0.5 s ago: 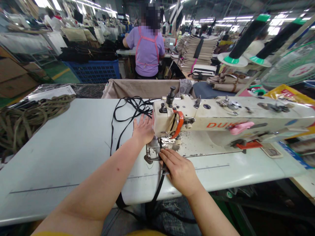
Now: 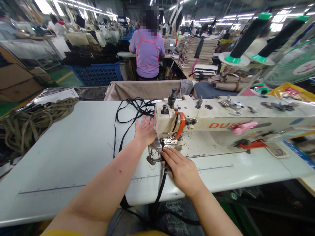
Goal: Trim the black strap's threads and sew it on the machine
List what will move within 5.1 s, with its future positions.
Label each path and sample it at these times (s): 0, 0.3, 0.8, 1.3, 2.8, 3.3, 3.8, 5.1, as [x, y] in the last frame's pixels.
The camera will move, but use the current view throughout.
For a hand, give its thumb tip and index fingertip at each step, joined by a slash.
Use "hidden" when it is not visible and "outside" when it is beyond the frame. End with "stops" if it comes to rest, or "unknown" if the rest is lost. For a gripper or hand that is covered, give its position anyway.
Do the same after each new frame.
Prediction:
long black strap: [165, 172] [166, 168] [165, 170] [170, 177] [164, 146] [163, 146] [162, 146] [153, 135]
pink thread snips: hidden [174, 173] [209, 149] stops
left hand: [156, 128]/[155, 118] [156, 128]/[156, 116] [158, 129]/[160, 119] [158, 134]/[161, 125] unknown
right hand: [168, 163]/[161, 153] [179, 164]/[168, 156] [174, 166]/[165, 158] [164, 163]/[159, 157] [163, 164]/[159, 154] [162, 165]/[159, 154] [162, 164]/[158, 155] [159, 166]/[155, 155]

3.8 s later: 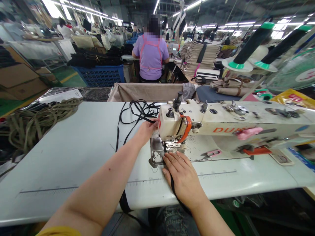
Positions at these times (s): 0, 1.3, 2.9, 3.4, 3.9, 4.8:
long black strap: [165, 149] [155, 137] [166, 151] [165, 149] [165, 148] [151, 121]

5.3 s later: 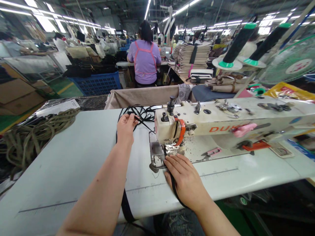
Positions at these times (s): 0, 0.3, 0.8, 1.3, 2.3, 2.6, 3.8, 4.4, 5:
long black strap: [145, 125] [141, 122] [138, 123] [134, 126] [134, 123] [135, 122] [135, 133] [131, 130] [132, 123]
left hand: [134, 112]/[133, 116] [128, 109]/[127, 113] [116, 106]/[117, 111] [105, 105]/[105, 109] [103, 107]/[104, 110] [103, 107]/[105, 110] [175, 194]/[173, 194] [130, 167]/[133, 170] [150, 137]/[145, 138]
right hand: [167, 171]/[161, 161] [167, 171]/[162, 161] [167, 171]/[162, 162] [167, 170]/[162, 161] [167, 170]/[162, 162] [167, 171]/[161, 162] [168, 169]/[164, 162] [180, 166]/[170, 160] [211, 158]/[211, 149]

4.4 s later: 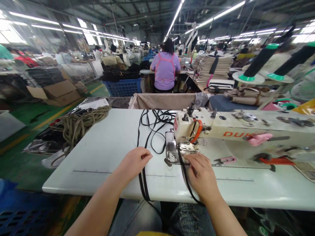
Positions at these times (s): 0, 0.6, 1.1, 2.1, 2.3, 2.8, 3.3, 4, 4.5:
long black strap: [154, 127] [154, 122] [151, 131] [153, 150] [153, 150] [154, 153] [149, 157] [147, 156] [146, 157]
pink thread snips: [226, 160] [223, 162] [224, 162] [173, 174] [173, 175] [178, 176] [161, 176] [169, 198] [162, 187]
left hand: [151, 156]/[152, 159] [167, 136]/[161, 137] [160, 152]/[157, 153] [161, 177]/[158, 176] [158, 175]/[156, 174] [160, 185]/[161, 180] [156, 188]/[152, 183] [152, 186]/[155, 185] [153, 187]/[156, 188]
right hand: [193, 164]/[184, 157] [224, 164]/[225, 156] [226, 164]/[224, 157] [159, 171]/[165, 177] [160, 172]/[165, 178] [166, 172]/[169, 173] [152, 177]/[153, 183] [160, 196]/[159, 199] [161, 188]/[162, 188]

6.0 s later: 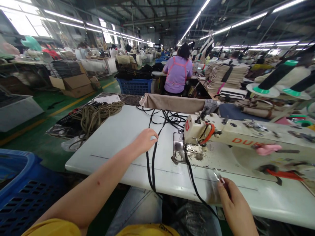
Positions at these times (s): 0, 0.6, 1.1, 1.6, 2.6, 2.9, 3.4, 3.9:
long black strap: [161, 129] [160, 136] [157, 148] [156, 152] [150, 156] [150, 152] [149, 152] [153, 153]
left hand: [155, 138]/[157, 138] [148, 166]/[153, 159] [135, 198]/[142, 200] [155, 200]/[157, 201] [143, 173]/[143, 160] [151, 159]/[148, 150] [138, 142]/[141, 135] [148, 164]/[150, 148]
right hand: [217, 181]/[218, 180] [214, 176]/[219, 169] [164, 211]/[164, 209] [161, 213]/[161, 223] [143, 220]/[139, 225] [138, 222]/[131, 226] [139, 228]/[132, 234] [155, 215]/[149, 221]

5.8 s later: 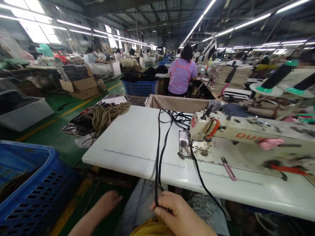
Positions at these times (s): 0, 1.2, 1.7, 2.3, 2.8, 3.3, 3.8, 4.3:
long black strap: hidden [160, 147] [160, 155] [153, 159] [162, 163] [164, 165] [158, 158] [155, 153]
left hand: [122, 197]/[117, 204] [163, 197]/[162, 197] [164, 194]/[160, 194] [158, 165]/[156, 169] [169, 203]/[165, 192] [173, 182]/[169, 190] [164, 165]/[162, 170] [156, 163]/[156, 167]

